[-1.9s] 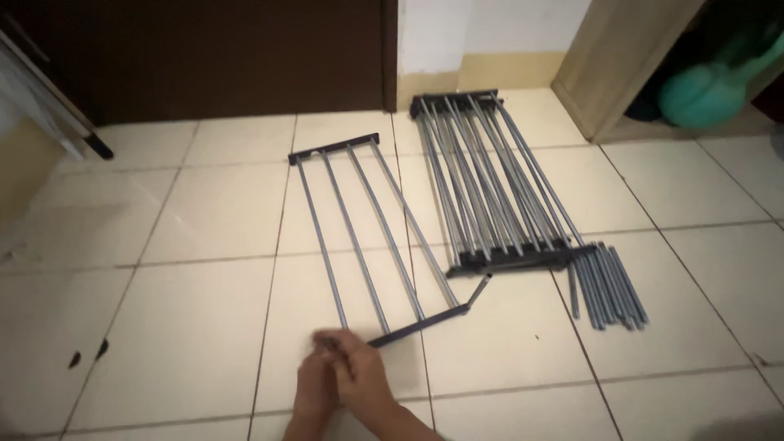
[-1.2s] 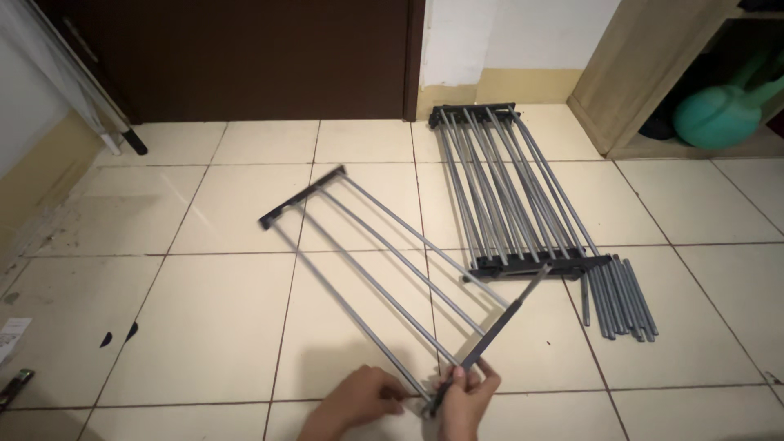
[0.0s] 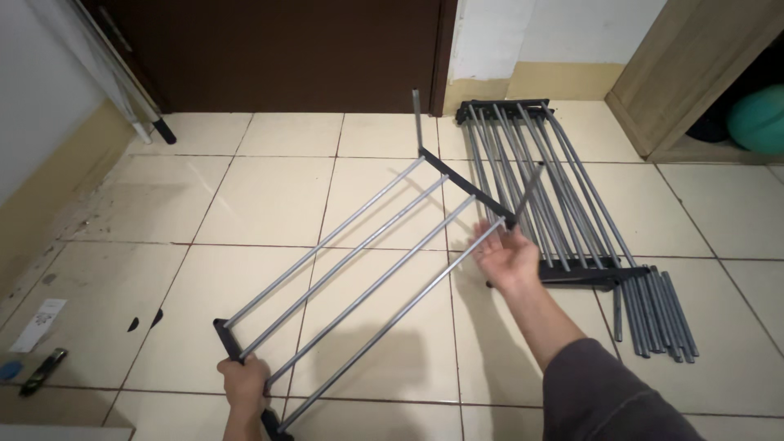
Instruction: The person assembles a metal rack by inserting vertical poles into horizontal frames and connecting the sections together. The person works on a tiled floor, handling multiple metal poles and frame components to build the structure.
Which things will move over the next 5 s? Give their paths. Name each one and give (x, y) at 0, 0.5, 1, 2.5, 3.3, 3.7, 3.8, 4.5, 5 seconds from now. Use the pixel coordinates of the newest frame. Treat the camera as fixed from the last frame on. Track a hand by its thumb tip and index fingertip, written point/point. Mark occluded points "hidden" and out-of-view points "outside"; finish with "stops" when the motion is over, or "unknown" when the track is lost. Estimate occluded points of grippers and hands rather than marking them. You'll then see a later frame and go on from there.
four-bar rack shelf with black ends: (358, 284) (373, 269) (394, 267) (403, 259) stops
short gray metal pole: (617, 314) (617, 314) (617, 314) (554, 334) (514, 344) (515, 345) (518, 344) (508, 352) (507, 348)
left hand: (252, 356)/(235, 365) (322, 371)/(316, 374) (391, 368)/(404, 368) (453, 406)/(452, 355) (449, 385)/(452, 353) (455, 369)/(452, 361) (455, 368)/(453, 362) (458, 371)/(453, 363) (463, 368)/(452, 361)
right hand: (513, 233)/(494, 224) (405, 294)/(414, 270) (450, 305)/(455, 282) (531, 354)/(528, 348) (500, 358)/(502, 348) (505, 359)/(504, 349) (506, 359)/(505, 349) (506, 364)/(499, 352) (515, 346)/(509, 340)

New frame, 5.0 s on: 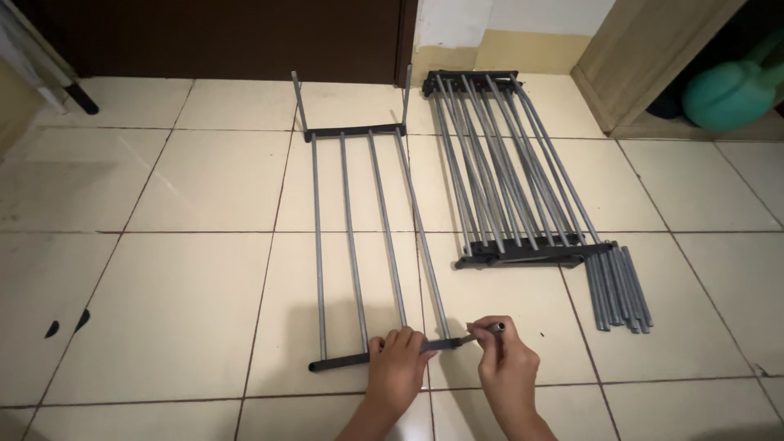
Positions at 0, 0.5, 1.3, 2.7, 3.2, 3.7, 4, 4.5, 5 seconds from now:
short gray metal pole: (480, 334) (489, 351) (482, 331) (498, 357) (503, 335) stops
short gray metal pole: hidden hidden hidden hidden hidden hidden hidden (643, 294) (392, 326)
left hand: (433, 351)/(422, 344) (432, 351)/(421, 343) (425, 349)/(426, 343) (432, 355)/(431, 344) (432, 352)/(430, 342) (382, 347)/(374, 304) (324, 385)/(298, 349) (334, 361)/(326, 361) (351, 371)/(347, 358)
right hand: (487, 328)/(480, 322) (486, 330)/(471, 333) (489, 330)/(480, 329) (475, 341)/(475, 327) (561, 320)/(565, 310) (587, 309)/(600, 300) (585, 321)/(603, 309) (577, 300)/(576, 290) (366, 352)/(365, 343)

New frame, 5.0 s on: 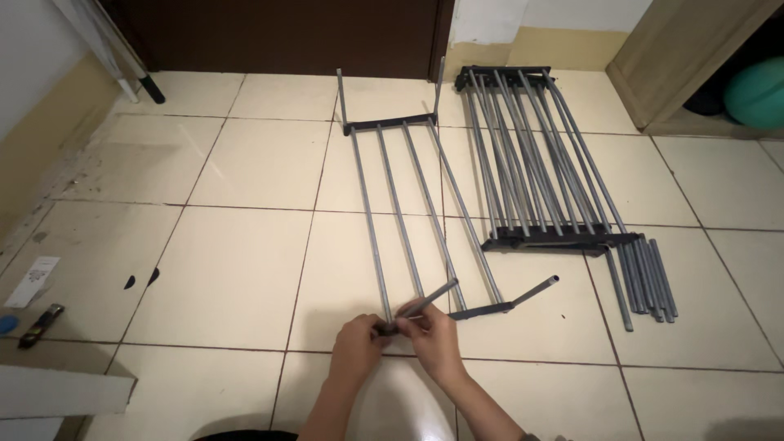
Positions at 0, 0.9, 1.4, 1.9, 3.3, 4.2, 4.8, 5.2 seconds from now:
short gray metal pole: (426, 300) (380, 320) (378, 320) (376, 320) (390, 325) (386, 315) stops
right hand: (401, 321)/(401, 313) (396, 340)/(385, 322) (379, 329)/(377, 317) (386, 326)/(376, 316) (464, 337)/(472, 301) (393, 320)/(386, 312) (383, 324)/(381, 313) (395, 319)/(385, 316)

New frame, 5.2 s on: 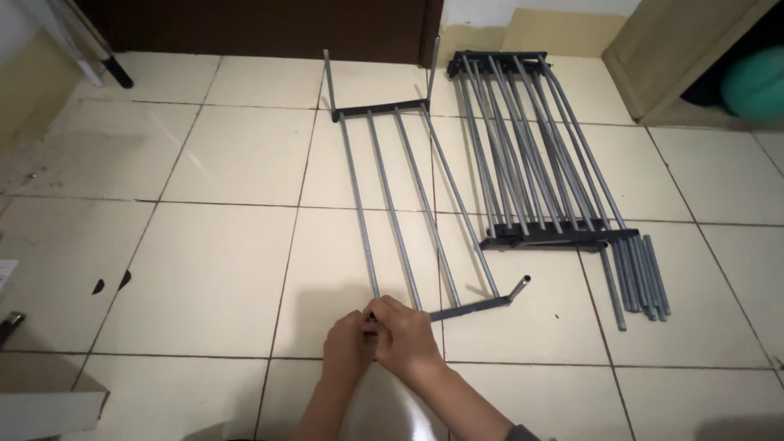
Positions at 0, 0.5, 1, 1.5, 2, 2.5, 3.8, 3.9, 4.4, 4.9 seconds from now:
four-bar rack shelf with black ends: (403, 206) (405, 205) (403, 203) (369, 197) (369, 197) (374, 186) (328, 174) (321, 174) (273, 181) (279, 195)
four-bar rack shelf with black ends: (537, 146) (537, 146) (537, 146) (537, 146) (537, 146) (537, 146) (556, 142) (560, 135) (446, 194) (412, 247)
short gray metal pole: (371, 318) (371, 318) (363, 325) (156, 279) stops
left hand: (376, 327)/(365, 330) (376, 326)/(372, 323) (376, 323)/(368, 317) (367, 325)/(359, 314) (372, 327)/(362, 317) (347, 305)/(340, 295) (373, 307)/(376, 271) (369, 302)/(367, 267) (324, 297)/(322, 272) (308, 306)/(308, 295)
right hand: (382, 319)/(372, 317) (379, 315)/(370, 306) (379, 329)/(364, 324) (463, 304)/(473, 276) (475, 259)/(481, 253) (470, 257)/(468, 261) (574, 213)/(564, 213) (574, 212)/(570, 206) (457, 298)/(480, 286) (405, 357)/(418, 351)

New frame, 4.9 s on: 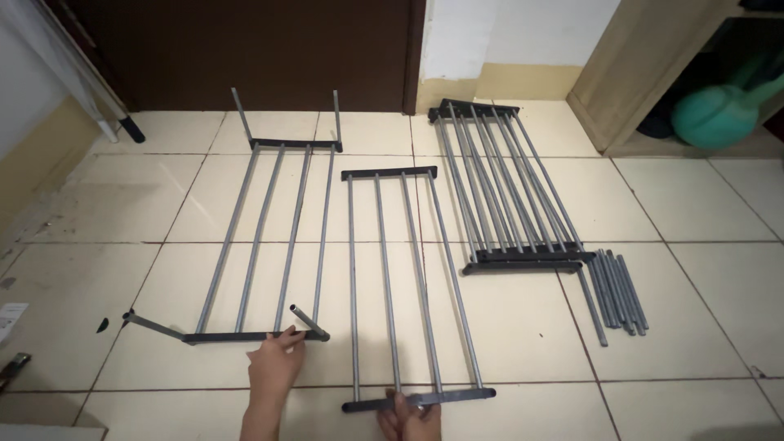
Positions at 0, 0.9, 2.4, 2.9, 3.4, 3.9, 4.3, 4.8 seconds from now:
four-bar rack shelf with black ends: (402, 282) (408, 249) (409, 242) (406, 244) (405, 241) (409, 236) stops
short gray metal pole: (592, 306) (590, 299) (522, 336) (520, 331) (514, 333) (519, 334) (518, 337) (523, 332)
left hand: (304, 344)/(304, 333) (396, 379)/(375, 333) (384, 374)/(381, 358) (386, 373)/(381, 359) (386, 371)/(380, 358) stops
right hand: (400, 392)/(413, 386) (590, 320)/(608, 317) (515, 343)/(508, 336) (518, 339)/(517, 318) (526, 324)/(515, 315) (534, 326)/(519, 329) (531, 328)/(521, 324) (536, 323)/(524, 320)

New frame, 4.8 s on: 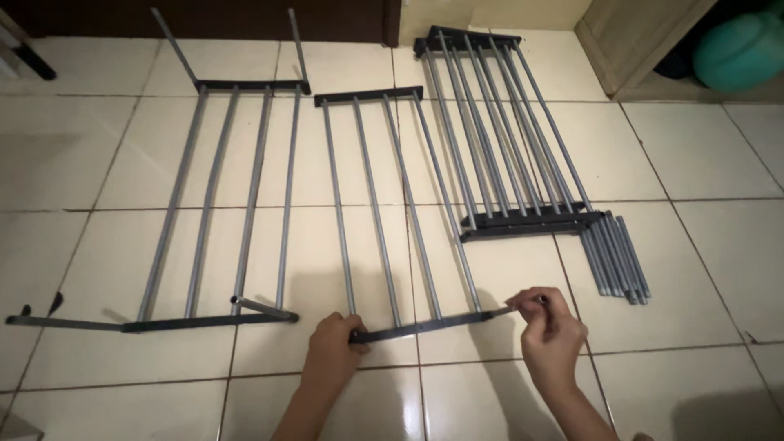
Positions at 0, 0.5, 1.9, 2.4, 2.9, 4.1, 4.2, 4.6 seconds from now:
short gray metal pole: hidden hidden hidden hidden hidden (403, 305) (399, 302) (362, 319)
left hand: (364, 349)/(361, 335) (367, 345)/(364, 331) (365, 336)/(363, 323) (364, 337)/(364, 323) (360, 339)/(365, 311) (355, 332)/(348, 322) (354, 333)/(348, 322) (346, 332)/(347, 323)
right hand: (534, 303)/(521, 300) (528, 297)/(519, 293) (519, 298)/(507, 290) (525, 304)/(511, 300) (590, 278)/(593, 273) (379, 318)/(385, 309) (367, 316)/(373, 310) (355, 328)/(352, 322)

